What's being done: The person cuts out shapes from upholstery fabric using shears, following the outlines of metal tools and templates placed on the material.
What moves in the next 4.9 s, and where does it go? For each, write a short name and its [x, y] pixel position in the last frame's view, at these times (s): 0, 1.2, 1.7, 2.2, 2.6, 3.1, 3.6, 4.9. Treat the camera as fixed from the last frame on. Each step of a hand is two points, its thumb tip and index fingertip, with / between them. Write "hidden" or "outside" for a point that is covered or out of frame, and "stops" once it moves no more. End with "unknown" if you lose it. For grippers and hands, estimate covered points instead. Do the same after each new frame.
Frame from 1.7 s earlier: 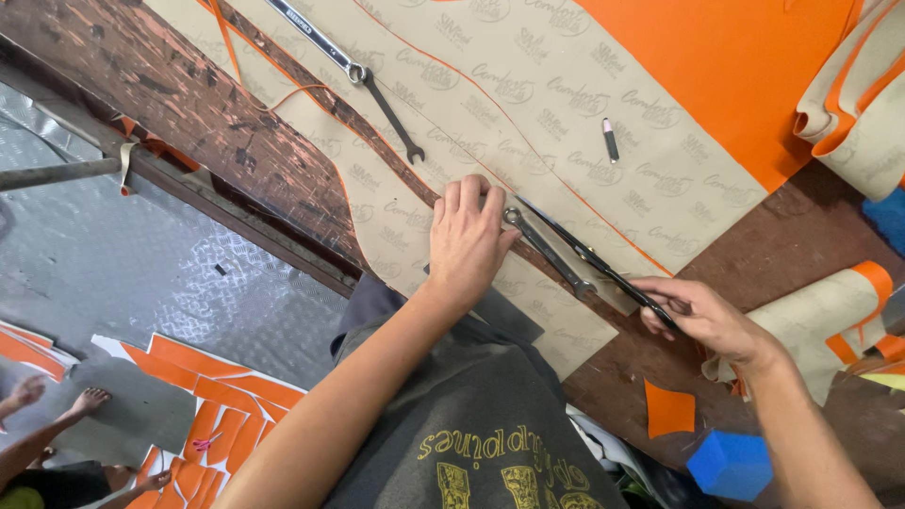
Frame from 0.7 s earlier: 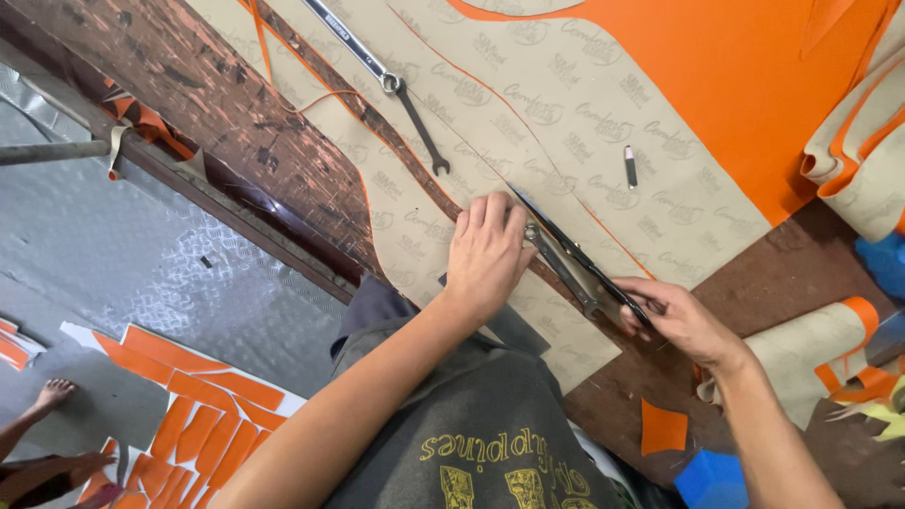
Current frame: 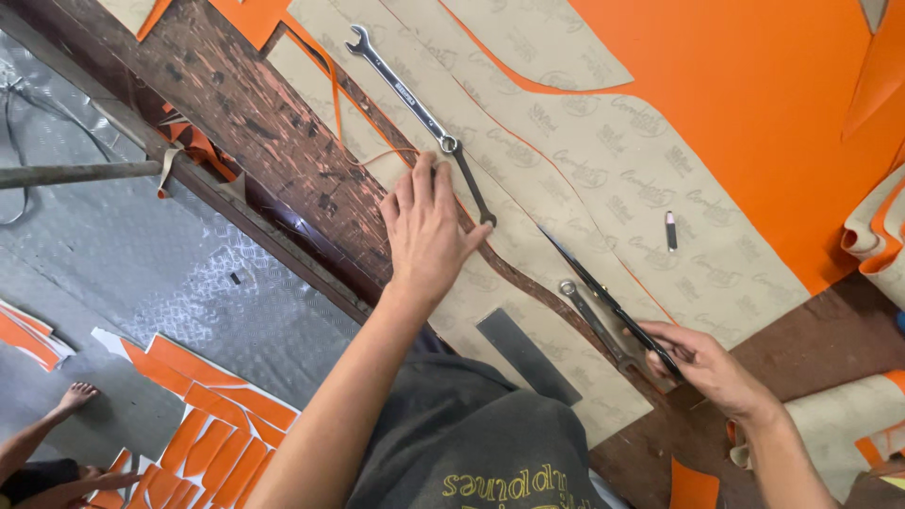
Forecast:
black tailor's shears: [605, 297] [599, 285] [600, 277] [588, 266] [578, 258] [570, 244] [563, 230] [533, 194]
left hand: [487, 227]/[443, 158] [469, 189]/[464, 132] [484, 206]/[439, 137] [478, 211]/[435, 137] [476, 215]/[435, 140] [478, 215]/[440, 141] [477, 212]/[437, 137] [408, 132]/[339, 59]
right hand: [657, 356]/[633, 330] [655, 347]/[628, 319] [659, 336]/[630, 309] [647, 326]/[619, 300] [633, 318]/[606, 295] [618, 299]/[598, 275] [609, 276]/[591, 257] [587, 249]/[569, 232]

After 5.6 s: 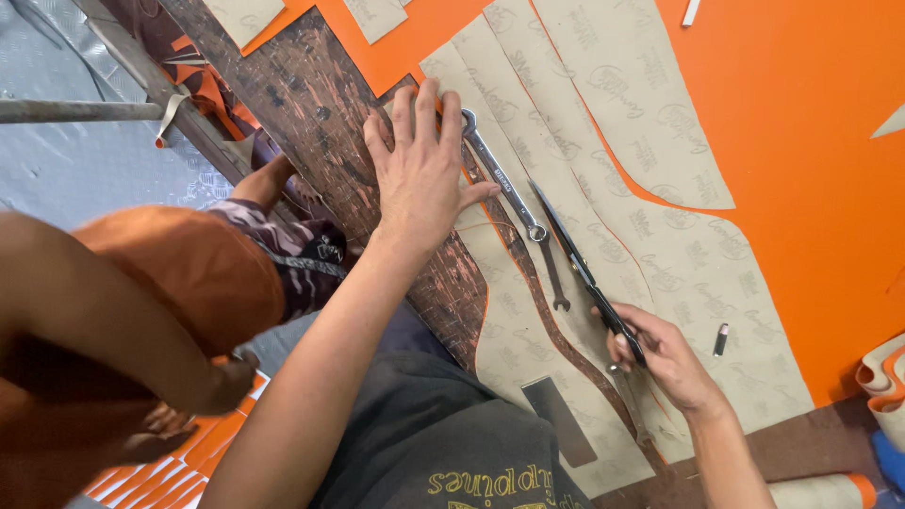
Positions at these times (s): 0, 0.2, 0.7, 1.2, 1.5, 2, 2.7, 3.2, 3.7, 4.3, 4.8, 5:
black tailor's shears: [580, 267] [578, 265] [573, 254] [579, 254] [574, 249] [572, 242] [557, 212] [548, 184] [537, 162] [583, 145] [652, 60] [672, 52]
right hand: [621, 345]/[597, 314] [619, 343]/[594, 314] [615, 329]/[589, 302] [617, 321]/[588, 293] [606, 313]/[582, 288] [599, 300]/[577, 274] [591, 277]/[568, 251] [579, 248]/[559, 228] [565, 226]/[549, 211] [647, 189]/[618, 189] [745, 51]/[722, 44] [736, 32]/[719, 24]

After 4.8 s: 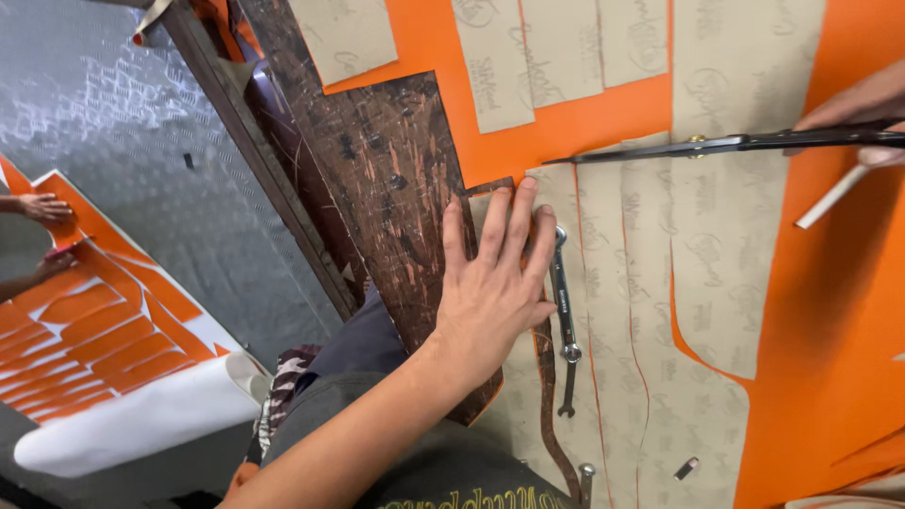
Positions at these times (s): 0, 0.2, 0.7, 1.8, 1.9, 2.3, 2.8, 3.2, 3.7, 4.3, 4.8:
black tailor's shears: [721, 144] [743, 139] [755, 144] [781, 185] [761, 251] [677, 433] [596, 427] [497, 330] [500, 309] [491, 288] [492, 279]
thin orange fabric offcut: hidden hidden hidden hidden hidden [526, 286] [539, 160] [515, 172] [527, 167] stops
left hand: [548, 308]/[545, 211] [552, 307]/[552, 207] [556, 309]/[559, 209] [558, 311]/[556, 220] [550, 295]/[550, 222] [524, 263]/[529, 240] [489, 169]/[482, 161] [478, 181]/[481, 172] [486, 185]/[484, 175] [481, 176]/[481, 166] [476, 169]/[479, 162]
right hand: [818, 178]/[795, 155] [814, 149]/[799, 127] [799, 126]/[797, 103] [832, 251]/[816, 218] [777, 357]/[739, 317] outside/[634, 477] outside/[571, 481] [510, 436]/[488, 399] [502, 413]/[482, 378] [496, 385]/[481, 357] [494, 376]/[483, 351]

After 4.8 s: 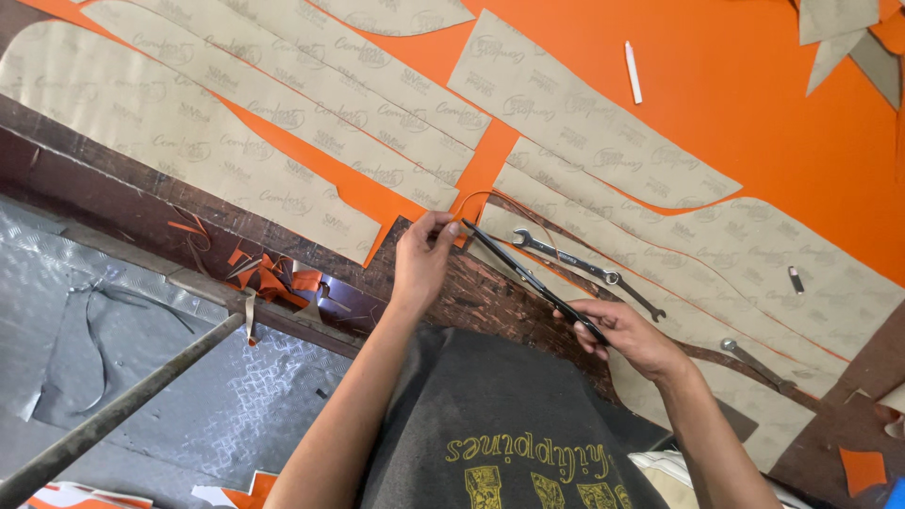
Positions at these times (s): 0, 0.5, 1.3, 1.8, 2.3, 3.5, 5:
black tailor's shears: [530, 279] [631, 310] outside outside [896, 209] stops
chrome wrench with lettering: [566, 257] [566, 257] [553, 241] [557, 233] [727, 232] [704, 205] [633, 172]
thin orange fabric offcut: [474, 197] [370, 302] hidden hidden hidden hidden hidden
narrow beige fabric strip: [673, 320] [673, 320] [673, 320] [673, 320] [673, 320] [676, 276] [744, 299]
left hand: [453, 223]/[453, 219] [327, 329]/[317, 309] [604, 273]/[625, 245] [573, 247]/[581, 235] [747, 239]/[759, 236] [541, 221]/[573, 165] [716, 328]/[746, 303]
right hand: [573, 326]/[556, 320] [659, 379]/[635, 343] [878, 261]/outside [877, 264]/outside [819, 311]/[843, 296] [706, 212]/[717, 200] [789, 363]/[803, 347]

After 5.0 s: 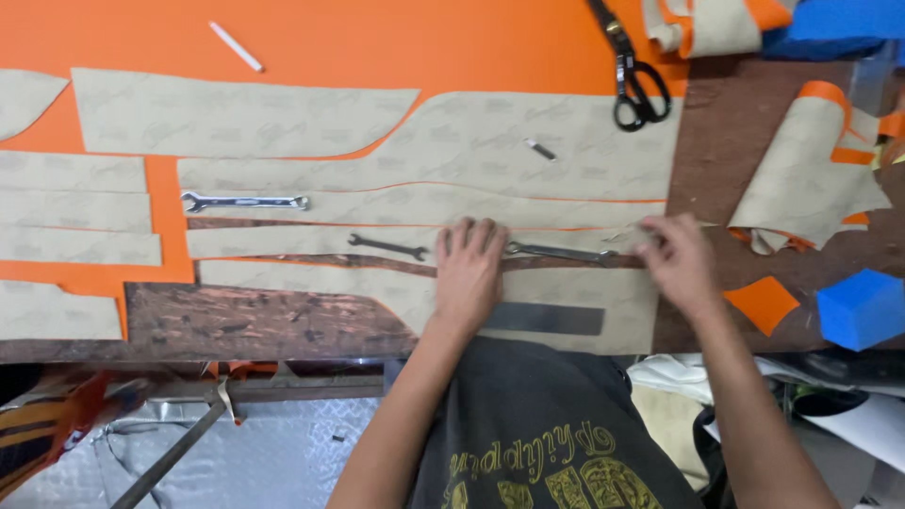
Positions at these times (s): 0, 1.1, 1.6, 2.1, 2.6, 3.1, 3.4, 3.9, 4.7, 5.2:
small dark wrench: [387, 246] [387, 246] [387, 246] [387, 246] [387, 246] [370, 241] [360, 239] [403, 236] [401, 221] [387, 220]
silver combination wrench: [560, 253] [560, 253] [560, 253] [560, 253] [560, 253] [505, 249] [510, 261] [486, 242] [495, 224] [496, 216]
narrow beige fabric strip: [424, 249] [425, 254] [438, 257] [436, 256] [464, 254] stops
left hand: [492, 269]/[502, 231] [481, 247]/[480, 223] [551, 256]/[561, 225] [587, 264]/[583, 228] [545, 271]/[562, 235] [329, 252]/[338, 245] [350, 247]/[355, 240] [389, 245]/[393, 227] [440, 287]/[440, 268] [405, 229]/[394, 215]
right hand: [642, 250]/[645, 226] [633, 238]/[634, 215] [636, 235]/[637, 215] [630, 232]/[630, 215] [585, 212]/[580, 196] [522, 258]/[526, 247] [533, 261]/[521, 251] [519, 243]/[511, 236] [550, 323]/[543, 305] [528, 226]/[523, 212]

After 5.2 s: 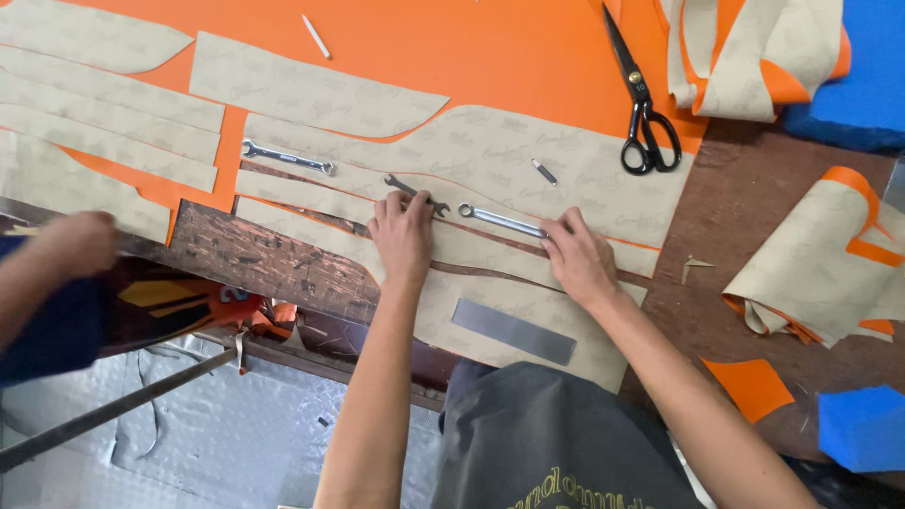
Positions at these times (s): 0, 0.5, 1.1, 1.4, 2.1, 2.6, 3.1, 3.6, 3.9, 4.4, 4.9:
black tailor's shears: [638, 88] [638, 88] [668, 133] [756, 230] [745, 267] [745, 268] [714, 260] [703, 256] [687, 255] [674, 254] [660, 248]
small dark wrench: [416, 195] [415, 205] [461, 205] stops
left hand: [430, 211]/[425, 195] [448, 230]/[440, 208] [633, 301]/[632, 268] [634, 293]/[633, 263] [630, 299]/[641, 266] [633, 293]/[633, 266] [633, 291]/[630, 266] [632, 290]/[630, 265] [633, 292]/[629, 265] [633, 289]/[625, 265] [631, 290]/[622, 266]
right hand: [542, 244]/[542, 229] [599, 234]/[605, 218] [685, 192]/[701, 177] [825, 261]/[802, 267] [845, 292]/[794, 296] [832, 294]/[794, 288] [816, 289]/[781, 281] [791, 284]/[760, 277] [779, 282]/[745, 278] [748, 277]/[719, 275] [733, 273]/[706, 267]

